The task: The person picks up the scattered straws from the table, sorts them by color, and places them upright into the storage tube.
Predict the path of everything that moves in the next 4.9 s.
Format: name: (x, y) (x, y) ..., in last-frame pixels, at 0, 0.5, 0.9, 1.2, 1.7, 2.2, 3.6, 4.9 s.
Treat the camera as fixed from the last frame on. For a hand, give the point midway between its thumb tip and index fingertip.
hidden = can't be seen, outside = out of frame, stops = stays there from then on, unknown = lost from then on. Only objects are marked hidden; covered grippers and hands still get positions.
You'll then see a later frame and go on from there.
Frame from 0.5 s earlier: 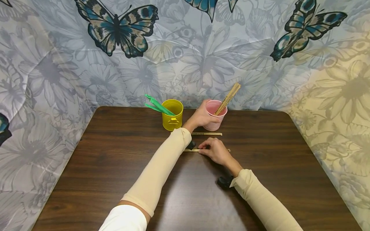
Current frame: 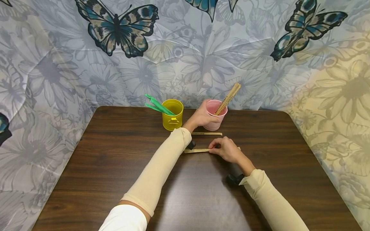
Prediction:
brown paper-wrapped straw: (210, 150) (229, 144) (235, 131) (227, 117) (208, 95) (202, 98) (206, 106) (206, 106)
brown paper-wrapped straw: (202, 133) (202, 133) (202, 133) (202, 133) (202, 133) (202, 133) (203, 134) (206, 143)
right hand: (214, 151) (234, 145) (239, 132) (233, 118) (215, 98) (207, 99) (214, 134) (209, 143)

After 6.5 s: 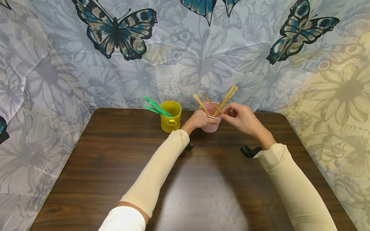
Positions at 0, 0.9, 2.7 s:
brown paper-wrapped straw: (218, 110) (205, 95) hidden
right hand: (227, 115) (211, 99) unknown

